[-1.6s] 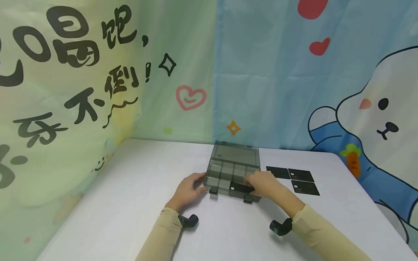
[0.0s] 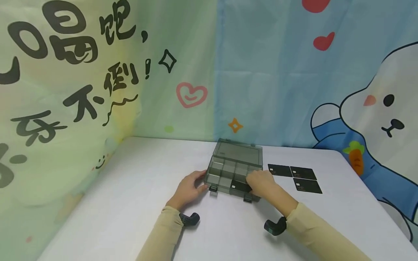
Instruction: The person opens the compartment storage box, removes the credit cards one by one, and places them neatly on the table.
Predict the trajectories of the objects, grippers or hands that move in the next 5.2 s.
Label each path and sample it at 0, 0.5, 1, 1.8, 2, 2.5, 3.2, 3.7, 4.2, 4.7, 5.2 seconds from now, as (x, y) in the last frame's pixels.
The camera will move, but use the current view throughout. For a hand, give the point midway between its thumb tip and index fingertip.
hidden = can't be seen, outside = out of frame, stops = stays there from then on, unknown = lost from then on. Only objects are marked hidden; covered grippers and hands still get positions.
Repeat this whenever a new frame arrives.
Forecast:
black credit card: (242, 187) (242, 187) (241, 186) (233, 184) (233, 184) (231, 184) (247, 178) (270, 172) (285, 176) (285, 180) (283, 179)
right hand: (256, 188) (256, 189) (254, 186) (247, 185) (246, 185) (244, 181) (260, 171) (283, 166) (300, 170) (298, 173) (297, 173)

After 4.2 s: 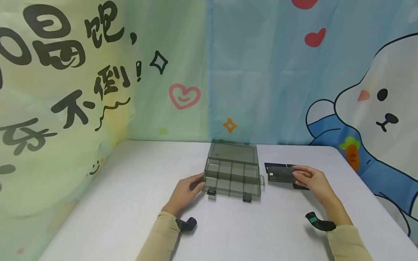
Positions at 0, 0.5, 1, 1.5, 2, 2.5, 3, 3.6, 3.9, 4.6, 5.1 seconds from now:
right hand: (296, 168) (294, 171) (293, 171) (290, 176) (288, 179) (288, 180) (290, 179) (292, 179) (306, 180) (312, 183) (312, 183)

